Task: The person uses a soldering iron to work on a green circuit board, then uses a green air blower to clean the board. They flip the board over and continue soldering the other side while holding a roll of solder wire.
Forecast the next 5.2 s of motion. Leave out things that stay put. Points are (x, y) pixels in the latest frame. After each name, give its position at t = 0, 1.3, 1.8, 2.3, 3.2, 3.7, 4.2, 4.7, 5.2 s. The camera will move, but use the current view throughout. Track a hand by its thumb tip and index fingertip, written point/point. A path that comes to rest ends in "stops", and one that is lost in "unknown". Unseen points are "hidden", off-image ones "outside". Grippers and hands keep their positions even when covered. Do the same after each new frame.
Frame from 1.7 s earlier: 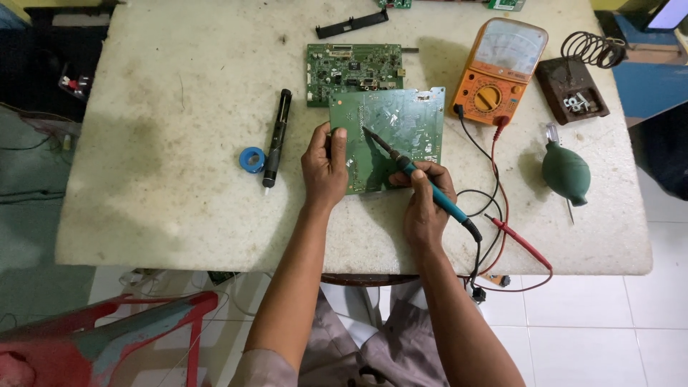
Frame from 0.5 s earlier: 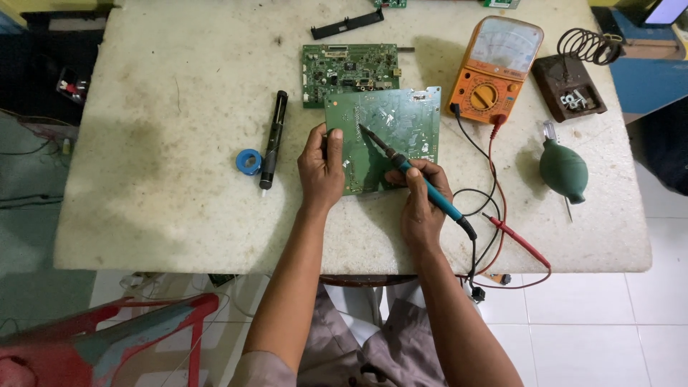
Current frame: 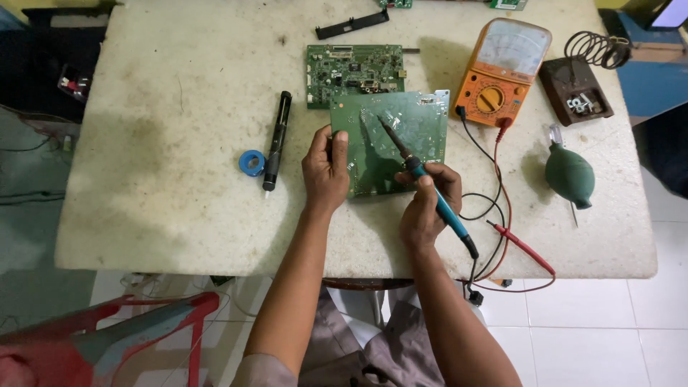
teal-handled soldering iron: (429, 186) (419, 180) (418, 181) (417, 180) (417, 178) (466, 182) (458, 170) stops
left hand: (341, 139)/(346, 134) (342, 140)/(335, 122) stops
right hand: (425, 176)/(428, 166) (412, 166)/(412, 162) (410, 167)/(410, 163) (410, 167)/(410, 159) (411, 166)/(409, 159) (473, 170)/(474, 156) (452, 160)/(455, 147) (451, 158)/(450, 144) (452, 159)/(450, 144)

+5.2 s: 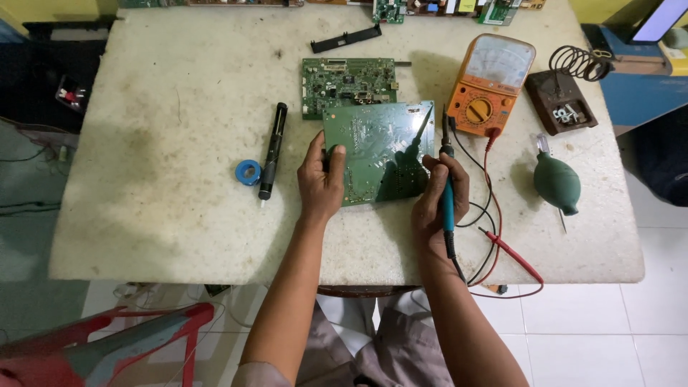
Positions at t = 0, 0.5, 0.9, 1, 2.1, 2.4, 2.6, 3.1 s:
teal-handled soldering iron: (447, 182) (445, 181) (446, 181) (446, 182) (434, 202) (421, 209) (417, 207) (415, 206)
left hand: (339, 150)/(329, 131) (343, 151)/(328, 131) (344, 152)/(329, 131) (344, 152)/(330, 131) (347, 151)/(341, 140) stops
right hand: (442, 169)/(440, 155) (440, 167)/(438, 154) (441, 169)/(438, 155) (441, 169)/(439, 155) (413, 187)/(432, 181) (401, 196)/(412, 189) (398, 196)/(408, 188) (395, 193)/(404, 187)

